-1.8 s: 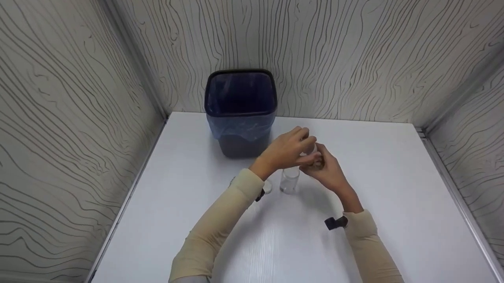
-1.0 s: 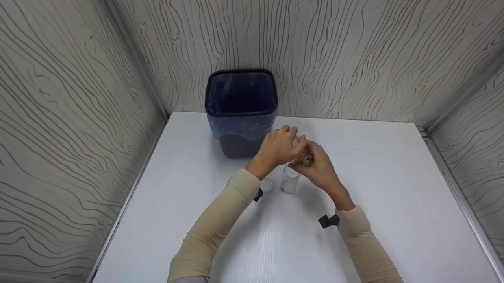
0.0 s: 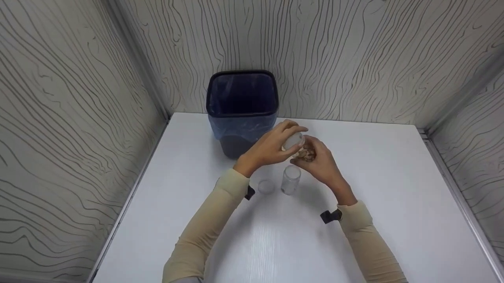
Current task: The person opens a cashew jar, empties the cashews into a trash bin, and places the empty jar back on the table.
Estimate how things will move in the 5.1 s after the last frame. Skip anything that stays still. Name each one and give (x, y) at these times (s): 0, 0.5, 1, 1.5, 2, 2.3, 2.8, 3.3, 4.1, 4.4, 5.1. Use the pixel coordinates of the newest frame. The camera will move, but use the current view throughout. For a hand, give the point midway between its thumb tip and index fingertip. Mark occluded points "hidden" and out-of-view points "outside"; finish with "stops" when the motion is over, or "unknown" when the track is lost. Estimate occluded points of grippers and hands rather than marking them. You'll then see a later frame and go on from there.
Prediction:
left hand: (310, 144) (304, 150) (302, 149) (303, 146) (303, 144) (303, 142) (305, 146) (301, 149) (304, 148) (304, 146) (304, 142)

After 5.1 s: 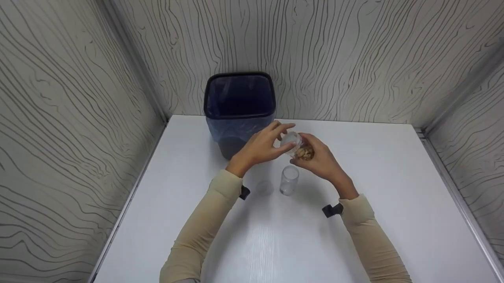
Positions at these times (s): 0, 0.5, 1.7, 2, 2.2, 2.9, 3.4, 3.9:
left hand: (301, 143) (300, 149) (299, 153) (299, 151) (298, 149) (300, 146) (296, 154) (297, 153)

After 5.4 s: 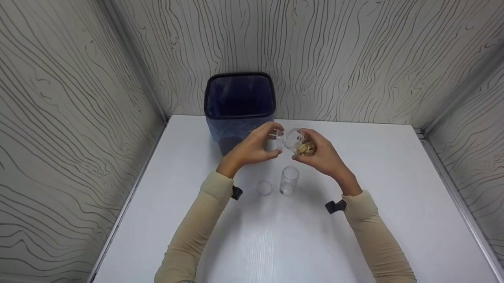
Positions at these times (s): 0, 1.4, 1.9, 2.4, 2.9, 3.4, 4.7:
clear jar of cashews: (300, 143) (301, 133) (302, 127) (301, 122) (299, 117) (297, 113) (291, 105)
large clear jar lid: (278, 140) (274, 142) (272, 144) (269, 147) (266, 150) (264, 153) (252, 167)
left hand: (288, 148) (280, 149) (278, 151) (275, 154) (273, 156) (270, 158) (258, 172)
right hand: (301, 151) (303, 141) (304, 135) (303, 130) (302, 125) (300, 120) (294, 114)

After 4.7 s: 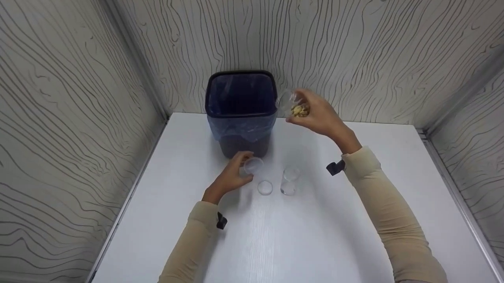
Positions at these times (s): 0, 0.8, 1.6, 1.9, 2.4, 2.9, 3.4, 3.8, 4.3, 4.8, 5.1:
clear jar of cashews: (293, 105) (292, 99) (289, 97) (288, 96) (286, 96) stops
large clear jar lid: (254, 167) (245, 181) (244, 185) stops
left hand: (259, 171) (252, 181) (251, 188) (250, 190) (249, 191) (249, 185) (237, 165) (227, 150) (216, 135) (213, 119) (216, 111)
right hand: (296, 113) (297, 107) (293, 106) (293, 104) (291, 104) (289, 104) stops

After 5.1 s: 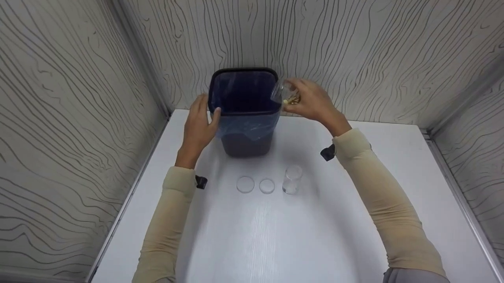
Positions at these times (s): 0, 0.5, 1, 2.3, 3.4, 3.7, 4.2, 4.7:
left hand: (219, 108) (227, 103) (230, 99) stops

